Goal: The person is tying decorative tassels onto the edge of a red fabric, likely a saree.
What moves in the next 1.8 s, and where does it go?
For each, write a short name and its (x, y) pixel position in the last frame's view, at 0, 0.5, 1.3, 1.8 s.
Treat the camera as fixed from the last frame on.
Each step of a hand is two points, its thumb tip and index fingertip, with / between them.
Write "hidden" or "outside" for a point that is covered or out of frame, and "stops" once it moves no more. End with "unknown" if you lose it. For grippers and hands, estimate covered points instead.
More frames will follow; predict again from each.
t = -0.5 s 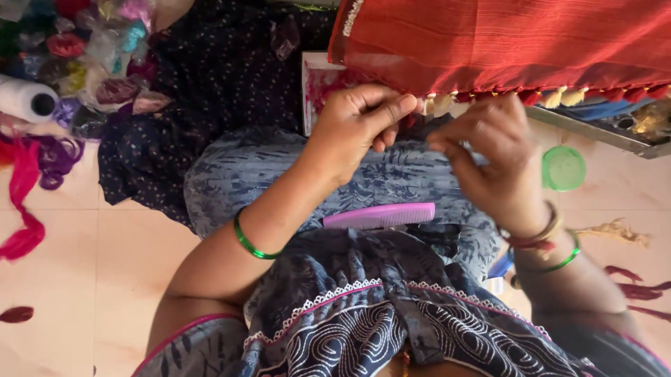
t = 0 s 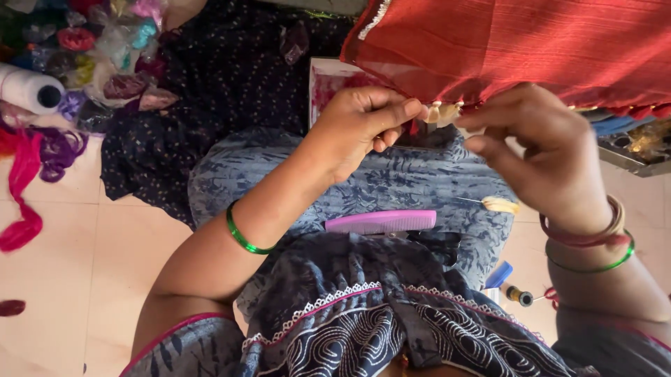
red saree with tasselled edge: (505, 52) (515, 38) (551, 29) (513, 33)
left hand: (416, 106)/(423, 118) (426, 125)/(428, 132) (400, 93)/(402, 75) (401, 105)/(405, 101)
right hand: (481, 136)/(478, 121) (460, 111)/(459, 101) (408, 60)/(405, 61) (433, 107)/(437, 93)

